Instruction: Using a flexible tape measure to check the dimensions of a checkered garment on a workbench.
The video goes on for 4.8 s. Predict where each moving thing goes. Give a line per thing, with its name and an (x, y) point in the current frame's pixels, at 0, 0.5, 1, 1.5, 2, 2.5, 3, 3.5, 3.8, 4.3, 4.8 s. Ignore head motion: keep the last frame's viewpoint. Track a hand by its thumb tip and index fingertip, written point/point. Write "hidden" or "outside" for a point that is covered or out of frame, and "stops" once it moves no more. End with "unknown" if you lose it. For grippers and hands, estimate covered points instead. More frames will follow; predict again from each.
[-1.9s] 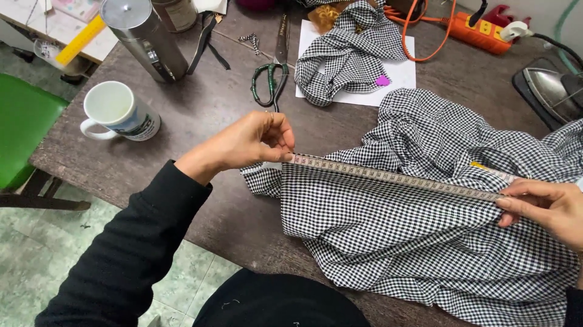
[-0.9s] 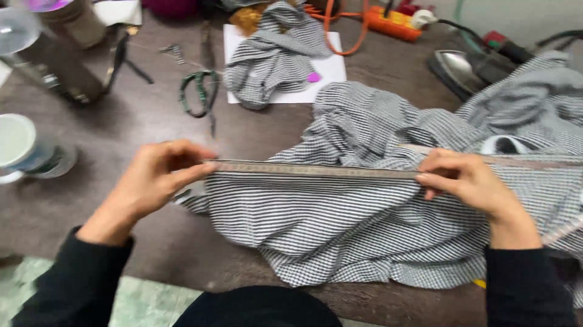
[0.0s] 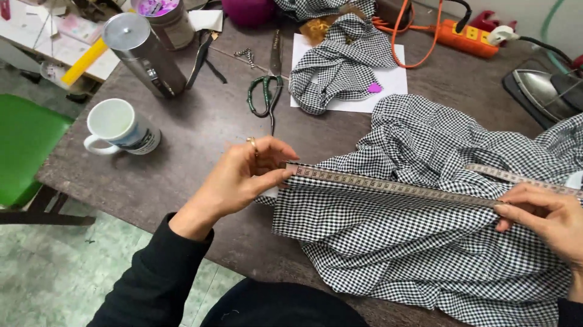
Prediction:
flexible tape measure: (394, 187) (397, 190) (397, 191) (396, 191) (395, 190) (395, 192) (396, 190) (397, 201) (398, 205) (403, 199) (411, 195)
left hand: (294, 174)/(296, 162) (291, 179)/(294, 173) (292, 180)/(295, 173) (292, 180)/(292, 174) (292, 180)/(293, 172) (292, 184)/(292, 177) (295, 185)/(300, 175) (294, 184)/(301, 171) (290, 177)/(300, 167) (287, 175)/(298, 181) (326, 201)/(322, 186)

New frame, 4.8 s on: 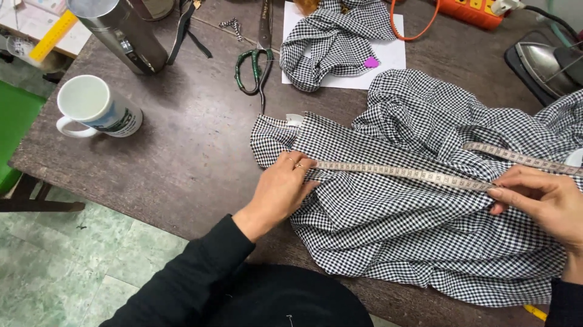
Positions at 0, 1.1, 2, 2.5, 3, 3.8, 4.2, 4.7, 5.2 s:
flexible tape measure: (405, 173) (409, 158) (397, 155) (394, 157) (389, 153) (418, 100) (385, 96) stops
checkered garment with white zipper: (442, 195) (435, 191) (434, 185) (434, 185) (451, 190) (459, 167) (406, 159) (400, 154) (407, 150)
purple tailor's chalk: (371, 63) (371, 63) (371, 63) (371, 63) (371, 63) (371, 63) (371, 61) (369, 60) (377, 47)
left hand: (318, 180)/(313, 165) (316, 125)/(316, 124) (286, 130)/(282, 126) (286, 131)/(277, 128) (287, 131)/(291, 120) (319, 110)/(315, 111) (313, 104)/(310, 105) (310, 105)/(309, 99) (309, 105)/(303, 96)
right hand: (493, 196)/(489, 190) (498, 199)/(490, 194) (502, 184)/(497, 182) (502, 187)/(496, 181) (499, 185)/(496, 189) (440, 86)/(445, 83) (368, 68)/(372, 61) (372, 63)/(375, 60) (378, 50)/(373, 41)

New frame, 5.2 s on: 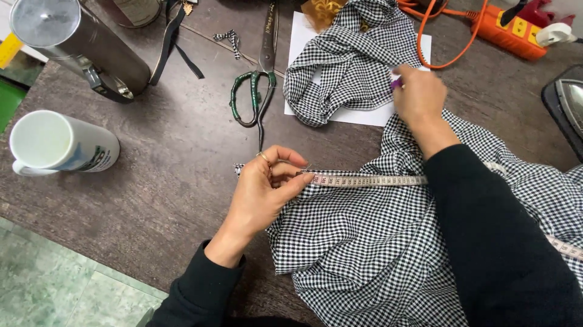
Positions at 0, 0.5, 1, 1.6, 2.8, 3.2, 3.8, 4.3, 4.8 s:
flexible tape measure: (410, 180) (454, 208) (450, 237) (453, 240) (425, 192) (409, 190) (474, 272) outside outside
checkered garment with white zipper: (424, 236) (462, 244) (457, 251) (460, 257) (446, 239) (440, 233) outside stops
purple tailor's chalk: (397, 84) (345, 184) (338, 192) (329, 200) (419, 85) (421, 78) stops
left hand: (310, 179)/(304, 165) (311, 191)/(304, 183) (305, 199)/(299, 190) (304, 206)/(302, 190) (283, 185)/(286, 180) (279, 185)/(282, 176) (296, 258)/(302, 257) outside (329, 273)/(341, 258)
right hand: (397, 85)/(393, 74) (345, 188)/(343, 178) (332, 197)/(334, 193) (322, 205)/(326, 200) (421, 81)/(425, 87) (424, 74)/(435, 74) (341, 253)/(341, 212) (505, 281)/(469, 228) outside

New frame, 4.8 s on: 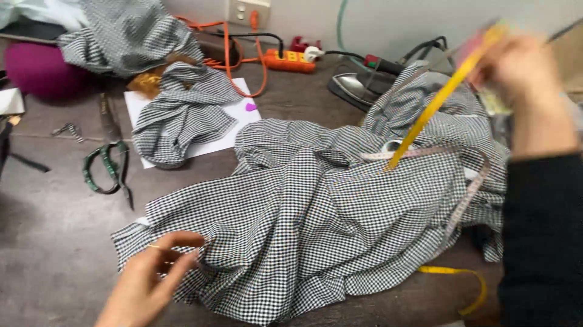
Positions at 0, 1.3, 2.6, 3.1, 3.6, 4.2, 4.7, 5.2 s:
flexible tape measure: (446, 91) hidden (353, 107) stops
checkered garment with white zipper: (346, 200) (362, 202) (368, 204) (339, 200) (330, 197) (309, 198) (314, 198) (306, 198)
left hand: (195, 258)/(205, 244) (224, 206)/(215, 187) (200, 234)/(196, 232) (158, 227)/(156, 224) (107, 209)/(109, 208) (115, 281)/(120, 261) (126, 194)/(129, 197) (111, 209)/(107, 206)

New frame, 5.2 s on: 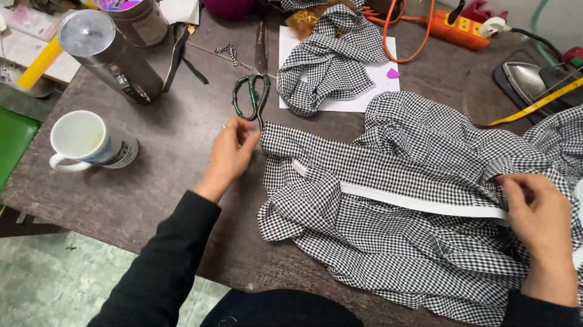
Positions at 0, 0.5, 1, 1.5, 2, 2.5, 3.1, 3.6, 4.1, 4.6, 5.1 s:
left hand: (256, 134)/(253, 131) (293, 198)/(284, 191) (280, 213)/(278, 204) (286, 221)/(287, 217) (301, 239)/(279, 239) (299, 236)/(287, 233) (293, 226)/(290, 214) (293, 228)/(290, 216) (292, 227)/(290, 216) (293, 227)/(289, 215) (274, 191)/(273, 182)
right hand: (508, 183)/(501, 181) (362, 204)/(358, 197) (329, 251)/(336, 235) (359, 242)/(355, 237) (376, 241)/(366, 235) stops

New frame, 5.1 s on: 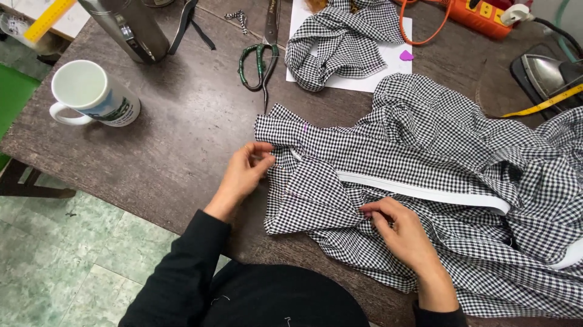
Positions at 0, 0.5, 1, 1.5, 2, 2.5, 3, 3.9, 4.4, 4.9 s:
checkered garment with white zipper: (448, 185) (448, 183) (445, 183) (447, 177) (447, 177) (447, 177) (447, 177) (475, 190) (470, 191) (470, 191)
left hand: (272, 158)/(272, 150) (275, 122)/(271, 115) (264, 106)/(261, 99) (270, 150)/(269, 155) unknown
right hand: (373, 215)/(360, 209) (385, 205)/(372, 199) (400, 190)/(389, 183) (391, 193)/(380, 188) (387, 195)/(375, 190) (382, 195)/(371, 190) (377, 198)/(371, 192) (352, 205)/(352, 203) (451, 198)/(443, 195) outside

